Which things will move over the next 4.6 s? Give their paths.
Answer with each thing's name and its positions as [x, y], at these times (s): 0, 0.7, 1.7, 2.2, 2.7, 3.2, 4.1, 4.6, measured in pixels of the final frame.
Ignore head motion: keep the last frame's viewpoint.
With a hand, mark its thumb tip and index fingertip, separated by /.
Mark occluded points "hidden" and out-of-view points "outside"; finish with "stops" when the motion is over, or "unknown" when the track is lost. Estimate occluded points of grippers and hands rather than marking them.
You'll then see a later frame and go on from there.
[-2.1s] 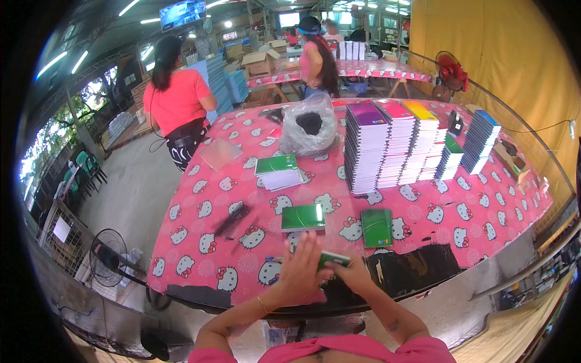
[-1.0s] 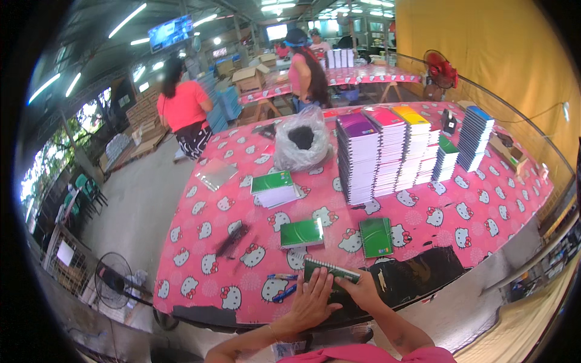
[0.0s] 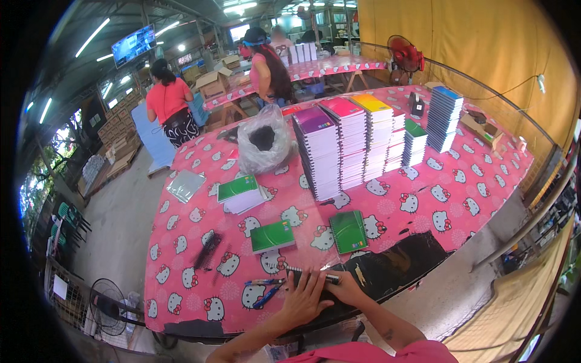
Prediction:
green spiral notebook: [313, 279] [315, 276] [327, 276] [326, 277] [327, 277] [329, 278] [325, 278] [320, 267]
left hand: [331, 296]/[324, 275] [326, 288]/[326, 271] [326, 278]/[326, 269] [328, 279]/[327, 270] [326, 278]/[325, 269] [326, 280]/[326, 271] [322, 278]/[324, 266] [277, 299]/[270, 281]
right hand: [321, 284]/[317, 276] [323, 280]/[320, 270] [335, 282]/[336, 272] [336, 278]/[335, 270] [338, 274]/[336, 270] [338, 277]/[339, 273] [331, 276]/[333, 266] [339, 287]/[322, 280]

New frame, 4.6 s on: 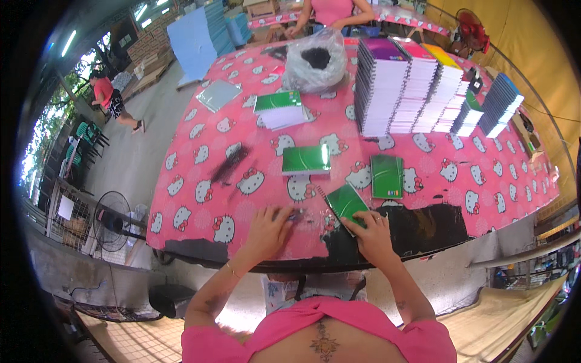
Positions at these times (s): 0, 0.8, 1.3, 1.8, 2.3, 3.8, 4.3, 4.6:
green spiral notebook: [348, 206] [350, 208] [350, 208] [351, 207] [352, 207] [392, 174] [387, 174] [395, 175]
green spiral notebook: [306, 158] [306, 158] [306, 158] [306, 158] [306, 158] [306, 158] [306, 157] [332, 185]
blue-handled pliers: [292, 217] [316, 217] [313, 216] [310, 214] [312, 221] [307, 227] stops
left hand: [293, 230]/[291, 209] [315, 203]/[320, 215] [313, 202]/[318, 214] [311, 202]/[313, 212] [315, 231]/[314, 214] [303, 103]/[299, 91] [299, 175]/[306, 161] [307, 178]/[310, 168]
right hand: [361, 234]/[346, 221] [360, 235]/[346, 221] [359, 236]/[346, 220] [360, 236]/[347, 220] [361, 236]/[348, 219] [405, 173]/[411, 160] [377, 172]/[386, 153] [336, 187]/[339, 174]

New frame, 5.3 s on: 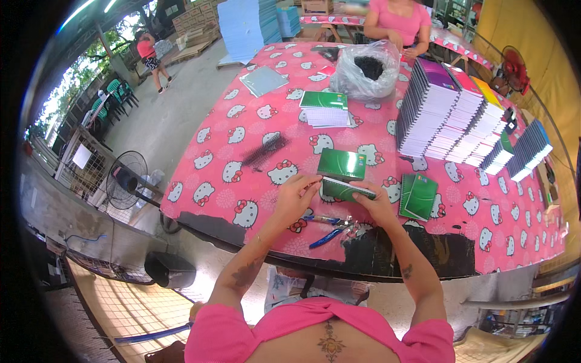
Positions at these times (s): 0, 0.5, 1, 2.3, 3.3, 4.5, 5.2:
green spiral notebook: [348, 191] [348, 192] [345, 194] [339, 194] [337, 197] [344, 212] [341, 210]
left hand: [318, 185]/[319, 177] [322, 184]/[323, 175] [323, 183]/[323, 179] [317, 181]/[317, 182] [322, 188]/[323, 178] [330, 212]/[325, 179] [348, 237]/[345, 200]
right hand: [355, 196]/[350, 185] [353, 198]/[350, 188] [350, 200]/[347, 189] [345, 202]/[342, 190] [345, 202]/[342, 189] [347, 218]/[344, 211] [347, 216]/[343, 211]

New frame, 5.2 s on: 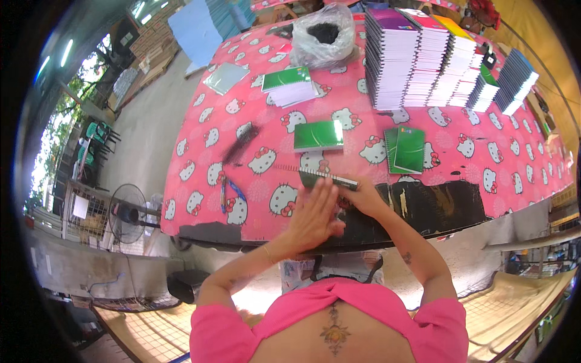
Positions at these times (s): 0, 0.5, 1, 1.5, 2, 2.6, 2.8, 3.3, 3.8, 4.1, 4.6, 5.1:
green spiral notebook: [328, 182] [334, 183] [342, 186] [350, 187] [353, 197] [339, 177] [344, 189] [344, 185] [345, 184] [345, 184] [343, 185] [389, 164]
blue-handled pliers: [229, 191] [229, 191] [229, 191] [229, 191] [229, 191] [229, 184] [236, 198] [288, 197] [307, 199] [308, 197] [303, 191] [291, 192]
left hand: [342, 208]/[329, 172] [351, 205]/[338, 167] [344, 188]/[342, 172] [344, 184]/[345, 175] [351, 194]/[351, 183] [244, 188]/[227, 173] [242, 206]/[229, 186] [283, 194]/[292, 192] [307, 186]/[312, 196] [309, 184]/[313, 195] [308, 190]/[308, 195] [296, 189]/[294, 174]
right hand: [337, 188]/[332, 183] [339, 191]/[332, 182] [338, 192]/[331, 179] [362, 180]/[358, 177] [360, 188]/[366, 184] [355, 205]/[347, 193] [357, 216]/[347, 202] [355, 215]/[341, 201] [355, 216]/[342, 200] [355, 216]/[342, 201] [354, 217]/[341, 201] [401, 179]/[397, 160]

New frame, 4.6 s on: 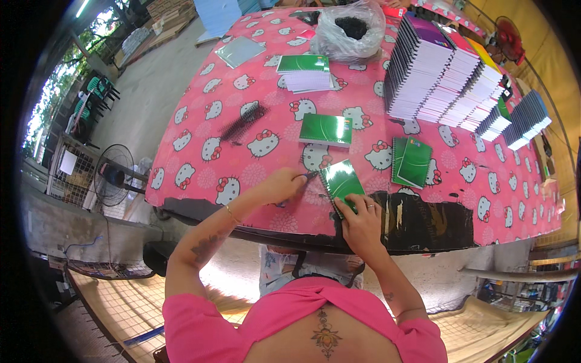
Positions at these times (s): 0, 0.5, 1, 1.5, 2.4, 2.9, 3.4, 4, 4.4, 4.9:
green spiral notebook: [343, 184] [396, 173] [415, 160] stops
green spiral notebook: [326, 129] [326, 129] [333, 129] [355, 187] [350, 189] [353, 190] [353, 189] [346, 189] stops
blue-handled pliers: [301, 182] [294, 183] [259, 183] stops
black spiral binding coil: hidden hidden hidden hidden hidden hidden [260, 140] [270, 154] stops
left hand: [307, 182]/[305, 187] [295, 179]/[295, 163] [324, 152]/[333, 139] [280, 144]/[278, 140] [259, 106]/[248, 94] [260, 124]/[255, 118] [296, 153]/[302, 136] [307, 161]/[307, 148] [308, 179]/[311, 168] [311, 173]/[311, 169]
right hand: [348, 218]/[339, 200] [403, 190]/[404, 171] [393, 184]/[403, 165] [364, 191]/[368, 180] [357, 195]/[356, 185] [359, 196]/[359, 188] [359, 196]/[359, 186] [354, 198]/[353, 191] [354, 195]/[352, 185] [354, 196]/[354, 185]

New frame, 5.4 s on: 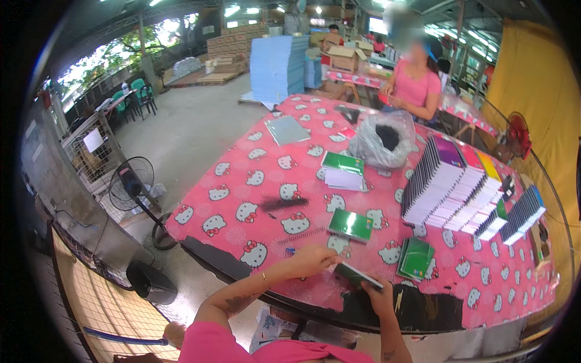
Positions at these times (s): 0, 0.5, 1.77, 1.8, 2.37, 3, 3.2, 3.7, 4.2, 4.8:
left hand: [338, 263]/[337, 258] [342, 269]/[347, 258] [341, 277]/[345, 261] [338, 275]/[342, 260] [341, 277]/[343, 269] [351, 284]/[355, 261] [353, 286]/[357, 257] [355, 297]/[360, 268] [353, 301]/[358, 275] [361, 305]/[365, 278]

